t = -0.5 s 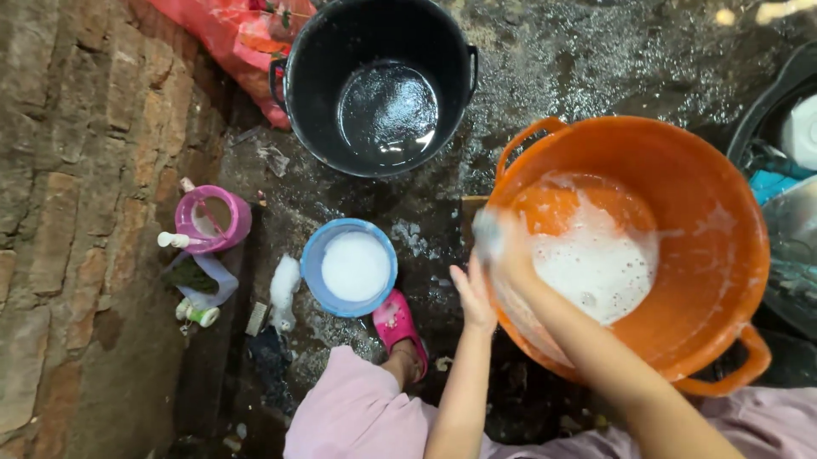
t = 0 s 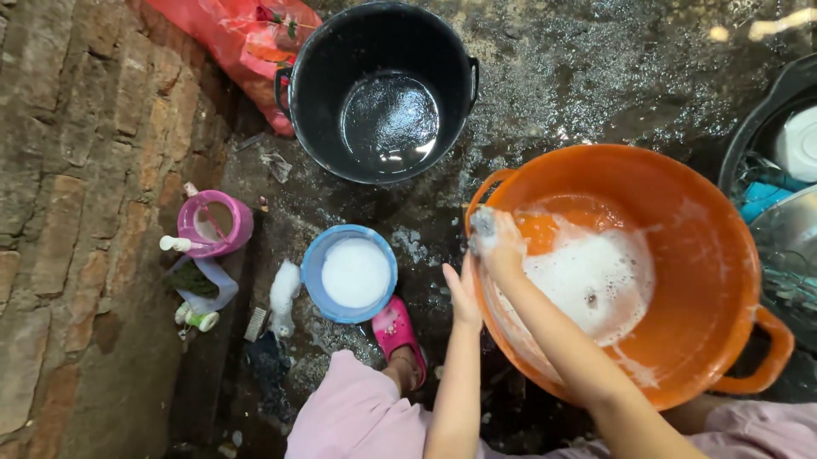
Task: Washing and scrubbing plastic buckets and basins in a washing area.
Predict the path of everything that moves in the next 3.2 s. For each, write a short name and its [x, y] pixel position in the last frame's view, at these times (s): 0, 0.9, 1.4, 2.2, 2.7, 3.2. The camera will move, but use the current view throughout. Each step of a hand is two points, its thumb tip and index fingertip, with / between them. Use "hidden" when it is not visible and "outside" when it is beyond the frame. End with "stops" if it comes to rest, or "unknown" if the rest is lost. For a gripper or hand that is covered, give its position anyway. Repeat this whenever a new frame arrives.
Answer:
orange plastic bucket: [615, 275] [614, 265] [607, 250] [590, 309] [601, 300] [605, 290]
soapy gray-blue scrubbing sponge: [484, 226] [471, 279] [618, 210] [470, 300] [472, 242] [474, 274]
left hand: [439, 265]/[477, 241] [436, 267]/[474, 242] [445, 256]/[463, 232] [431, 251]/[467, 220] [426, 247]/[474, 231] [429, 243]/[481, 220]
right hand: [474, 246]/[477, 236] [467, 271]/[474, 254] [593, 215]/[605, 215] [479, 292]/[483, 273] [461, 250]/[462, 244] [467, 259]/[469, 255]

